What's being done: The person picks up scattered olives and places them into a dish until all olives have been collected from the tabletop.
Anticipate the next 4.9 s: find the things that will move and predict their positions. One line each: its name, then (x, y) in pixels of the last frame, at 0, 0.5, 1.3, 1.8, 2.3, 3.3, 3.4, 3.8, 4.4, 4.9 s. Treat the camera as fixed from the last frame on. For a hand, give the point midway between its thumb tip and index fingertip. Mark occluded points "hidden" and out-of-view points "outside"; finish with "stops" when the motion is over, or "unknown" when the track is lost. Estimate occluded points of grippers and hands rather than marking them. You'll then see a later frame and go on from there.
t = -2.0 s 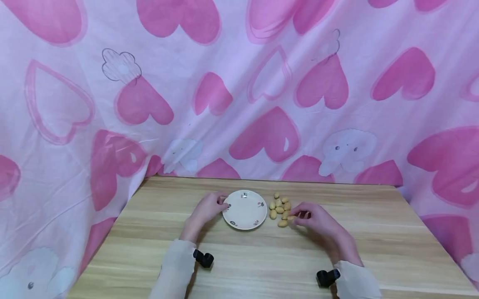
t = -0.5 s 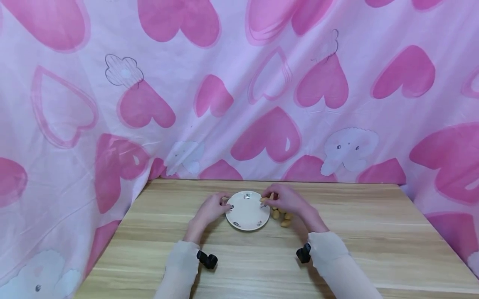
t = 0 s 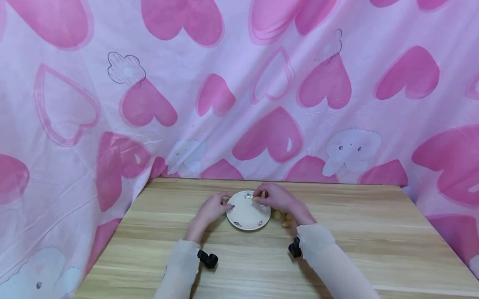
tan olive: (287, 224) (287, 224) (287, 224) (287, 224) (287, 224) (287, 224) (286, 222) (286, 222) (278, 216) (271, 212)
right hand: (255, 201) (251, 204) (258, 204) (267, 207) (272, 210) (284, 223) (285, 225) (287, 224) (278, 219) (271, 216)

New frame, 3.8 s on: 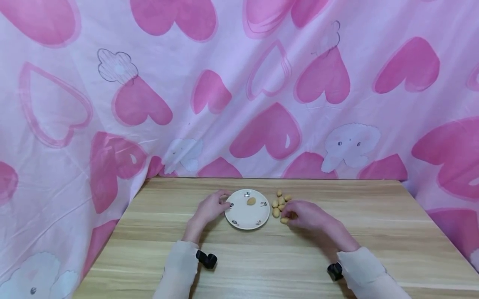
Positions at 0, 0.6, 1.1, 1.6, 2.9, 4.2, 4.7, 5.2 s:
tan olive: (284, 220) (276, 214) (270, 211) (262, 208) (252, 206) stops
right hand: (286, 222) (277, 217) (270, 214) (262, 210) (253, 207) (272, 208) (281, 211) (291, 212)

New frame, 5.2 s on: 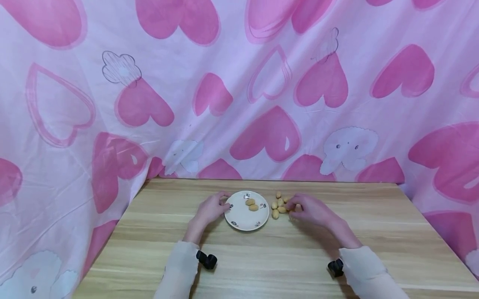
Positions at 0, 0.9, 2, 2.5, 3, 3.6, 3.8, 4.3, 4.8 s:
tan olive: (290, 215) (292, 214) (289, 212) (278, 209) (268, 211) (257, 212) stops
right hand: (290, 214) (293, 217) (291, 215) (278, 212) (268, 213) (256, 216) (255, 217) (256, 213) (268, 207)

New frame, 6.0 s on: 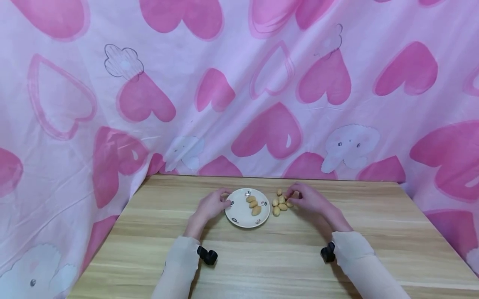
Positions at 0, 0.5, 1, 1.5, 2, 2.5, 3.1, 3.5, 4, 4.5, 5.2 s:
tan olive: (290, 203) (291, 204) (289, 203) (277, 204) (264, 211) (260, 214) stops
right hand: (289, 200) (291, 206) (288, 206) (275, 208) (262, 215) (258, 217) (260, 213) (270, 209) (279, 206) stops

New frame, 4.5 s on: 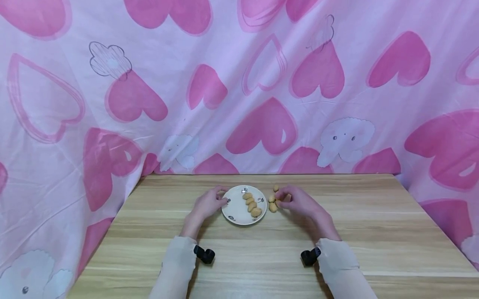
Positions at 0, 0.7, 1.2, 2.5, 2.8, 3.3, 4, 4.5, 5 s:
tan olive: (278, 203) (277, 202) (266, 203) (249, 216) stops
right hand: (279, 204) (277, 204) (265, 205) (247, 220) (249, 219) (261, 207) (270, 205) (272, 208) (272, 210)

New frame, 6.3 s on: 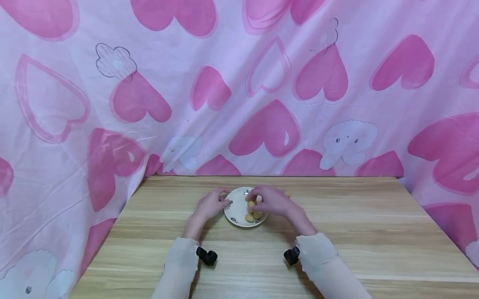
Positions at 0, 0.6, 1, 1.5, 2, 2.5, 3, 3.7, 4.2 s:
right hand: (249, 206) (243, 210) (244, 211) (253, 204) (269, 197) (282, 193) (287, 194) (287, 196) (281, 196)

